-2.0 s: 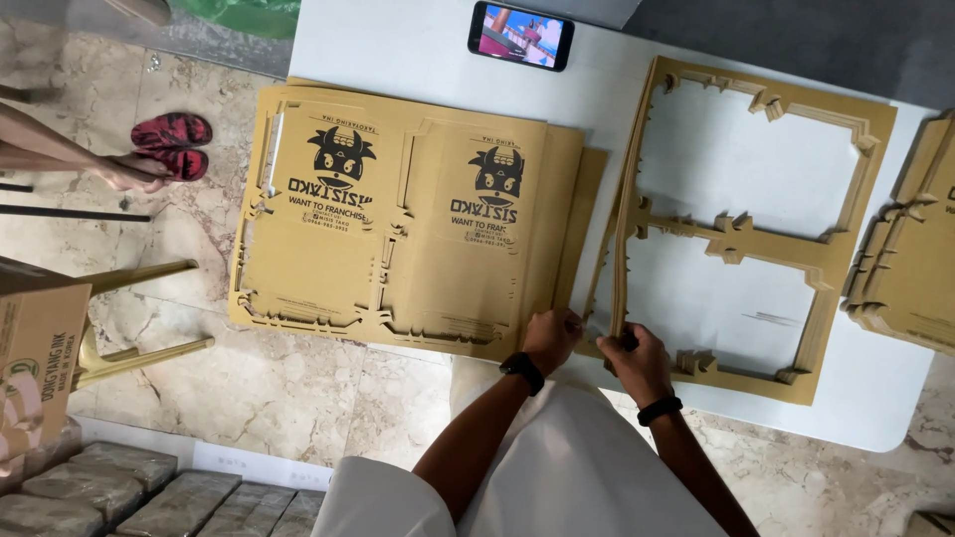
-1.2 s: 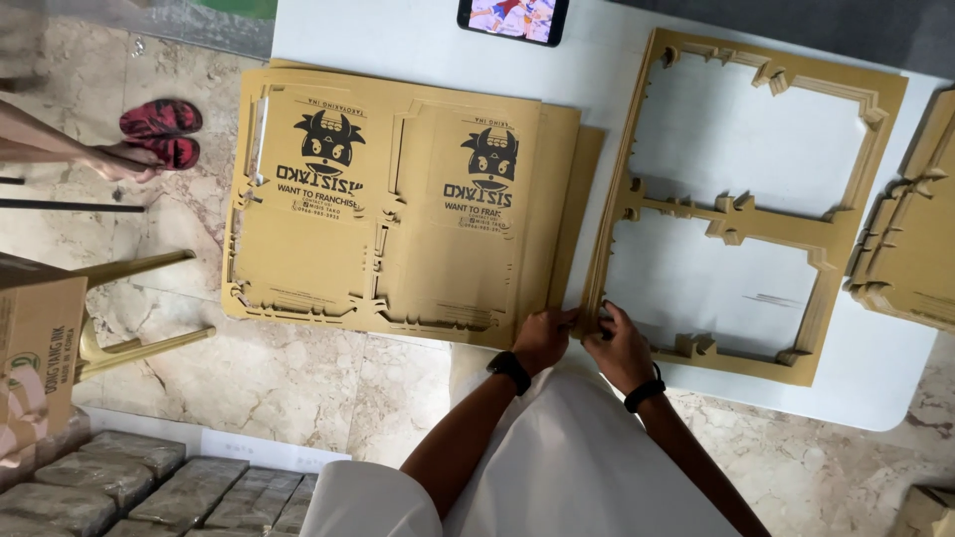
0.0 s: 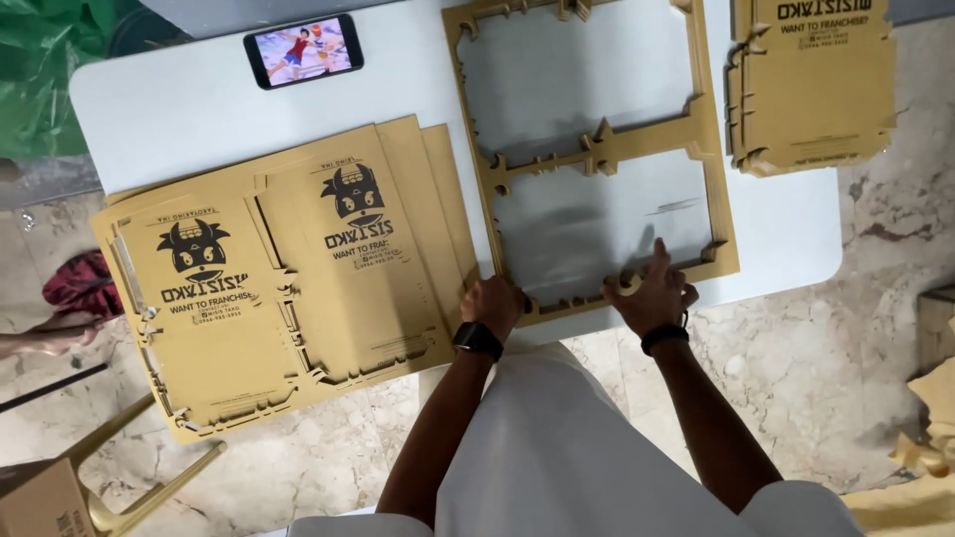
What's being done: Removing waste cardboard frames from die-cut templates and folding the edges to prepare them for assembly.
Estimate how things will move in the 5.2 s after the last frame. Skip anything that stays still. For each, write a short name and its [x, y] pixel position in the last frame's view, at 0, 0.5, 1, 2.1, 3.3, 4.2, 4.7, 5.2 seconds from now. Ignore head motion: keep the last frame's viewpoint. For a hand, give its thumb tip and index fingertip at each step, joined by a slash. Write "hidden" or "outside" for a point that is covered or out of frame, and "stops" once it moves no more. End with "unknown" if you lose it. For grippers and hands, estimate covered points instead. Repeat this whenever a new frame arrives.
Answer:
left hand: [520, 290]/[503, 306] [506, 293]/[504, 303] [510, 299]/[505, 304] [518, 304]/[506, 310] [514, 287]/[488, 326] [516, 294]/[512, 315] [518, 295]/[517, 312] [512, 296]/[511, 317]
right hand: [607, 287]/[659, 242] [609, 291]/[639, 252] [608, 285]/[632, 249] [706, 254]/[721, 255] [673, 186]/[698, 167] [551, 1]/outside [557, 2]/outside [558, 4]/outside

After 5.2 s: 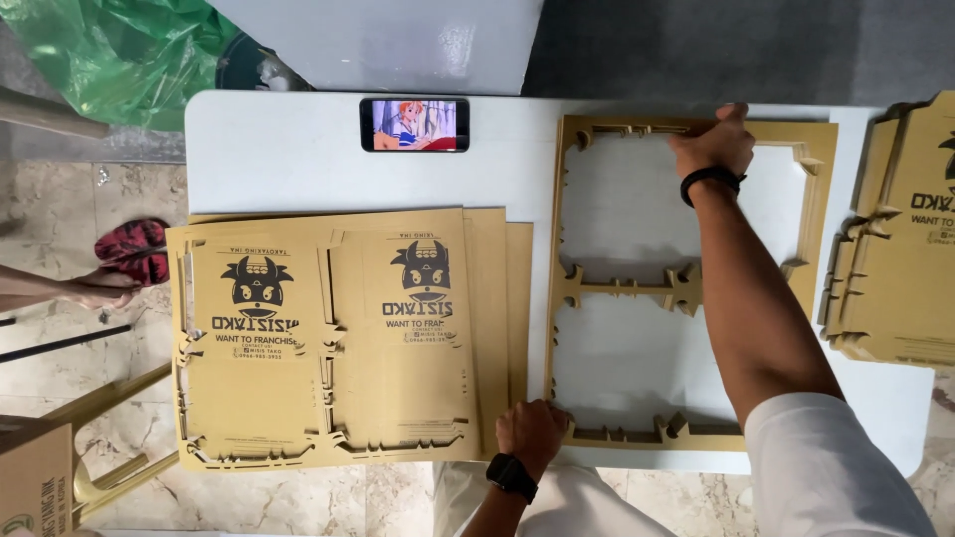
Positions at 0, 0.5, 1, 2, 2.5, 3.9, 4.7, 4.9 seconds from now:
brown cardboard waste frame bundle: [683, 289] [681, 292] [672, 293] [665, 294] stops
left hand: [551, 410]/[545, 431] [550, 409]/[545, 431] [538, 201]/[541, 209] [578, 136]/[609, 104] [571, 138]/[584, 111] [575, 145]/[590, 111] [568, 139]/[581, 113] [569, 142]/[582, 116]
right hand: [675, 138]/[717, 121] [688, 140]/[711, 116] [688, 132]/[712, 108] [676, 135]/[707, 110] [675, 135]/[704, 110] [679, 137]/[700, 116] stops

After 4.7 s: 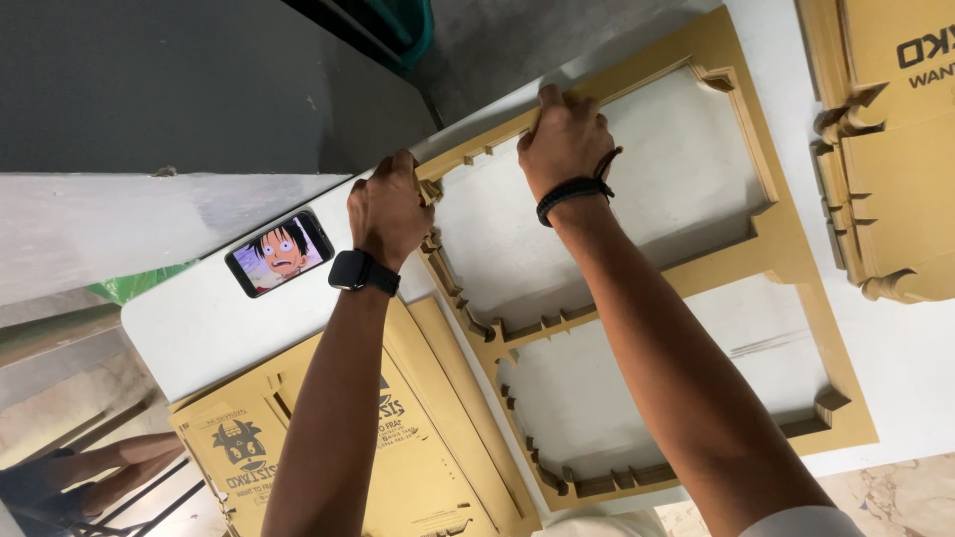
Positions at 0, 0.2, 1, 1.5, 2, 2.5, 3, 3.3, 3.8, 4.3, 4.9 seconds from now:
brown cardboard waste frame bundle: [321, 455] [321, 455] [321, 455] [321, 455] [321, 455] [321, 455] [335, 469] [340, 454] [334, 462] [328, 472] [320, 475]
left hand: [414, 204]/[409, 175] [414, 210]/[408, 180] [424, 209]/[413, 177] [442, 320]/[400, 283] outside outside outside/[198, 508] [248, 518]/[236, 486] [238, 517]/[225, 494] [223, 528]/[220, 508] [230, 527]/[215, 502]
right hand: [535, 137]/[547, 103] [535, 136]/[547, 104] [536, 134]/[549, 102] [538, 128]/[551, 82] [532, 265]/[545, 219] [455, 487]/[442, 463] [449, 434]/[423, 394] [447, 429]/[431, 400] [444, 434]/[431, 406] [443, 437]/[425, 411] [430, 448]/[417, 420]

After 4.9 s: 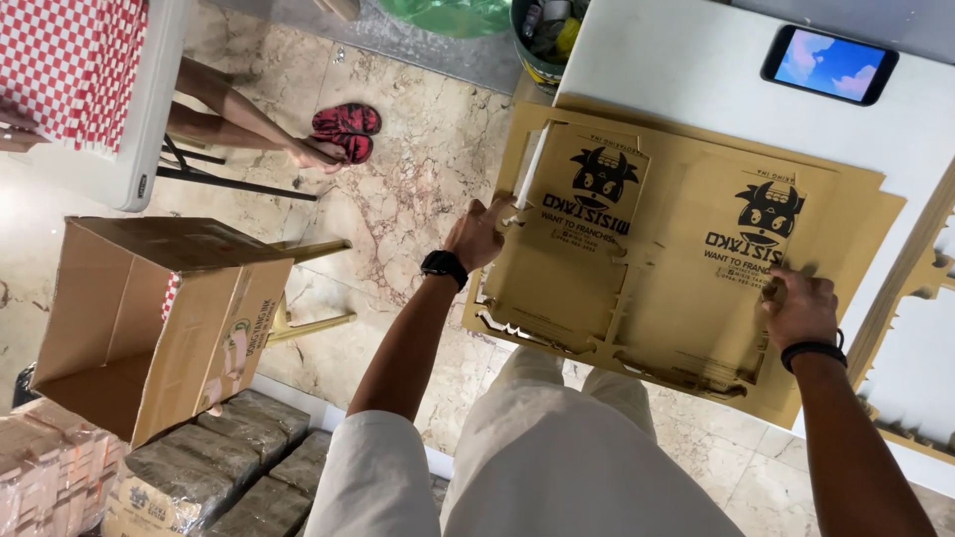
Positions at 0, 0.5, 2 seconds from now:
brown cardboard waste frame bundle: [634, 251] [629, 251] [663, 260]
left hand: [493, 229]/[514, 197] [500, 242]/[520, 209] [542, 263]/[603, 234]

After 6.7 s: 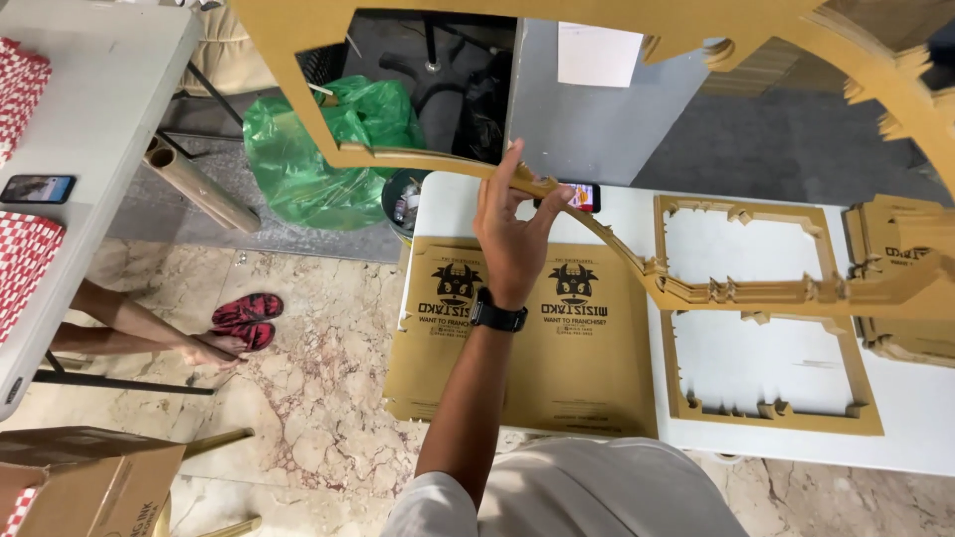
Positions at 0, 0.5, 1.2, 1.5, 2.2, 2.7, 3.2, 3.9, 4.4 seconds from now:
brown cardboard waste frame bundle: [776, 60] [752, 86] [608, 329] [674, 292] [846, 273] [820, 282] [818, 286] [829, 293] [773, 299]
left hand: [568, 193]/[513, 145] [548, 205]/[516, 165] [439, 301]/[474, 276] [496, 218]/[532, 217] [839, 101]/[850, 130] [792, 121]/[830, 144] [810, 149]/[821, 169] [852, 156]/[865, 181] [751, 196]/[774, 206]

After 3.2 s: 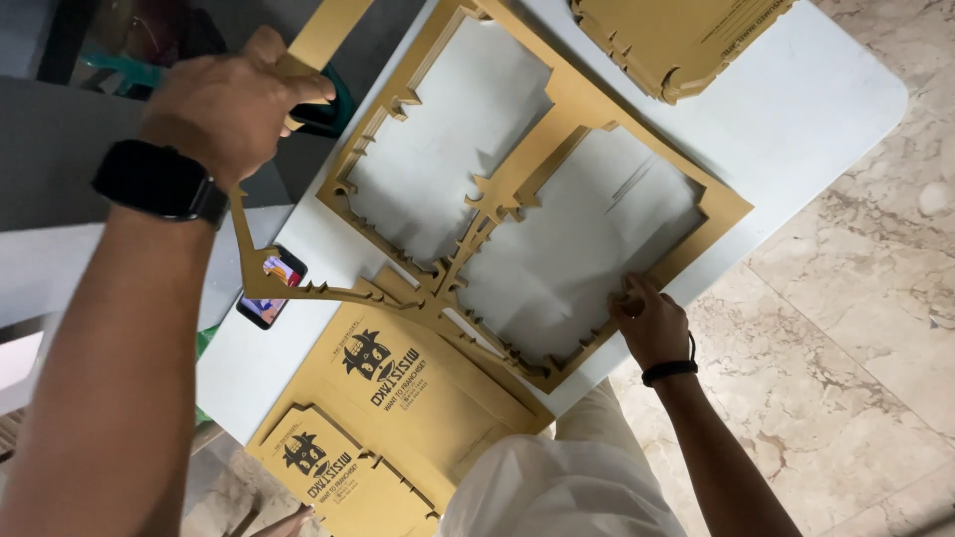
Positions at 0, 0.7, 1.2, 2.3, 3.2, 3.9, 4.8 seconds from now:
brown cardboard waste frame bundle: [515, 176] [531, 177] [514, 189] [514, 194] [504, 202] [504, 202] hidden
bunch of printed die-cut box templates: [343, 488] [343, 488] [343, 488] [343, 488] [343, 488] [343, 483] [460, 389]
left hand: [270, 110]/[327, 83] [303, 72]/[375, 49] [364, 115]/[399, 86] [359, 119]/[420, 66] [369, 529]/outside outside [468, 512]/[449, 480]
right hand: [613, 304]/[626, 277] [609, 306]/[623, 279] [606, 309]/[620, 278] [606, 310]/[623, 280] [461, 436]/[457, 409] [386, 494]/[406, 462] outside/[617, 486]

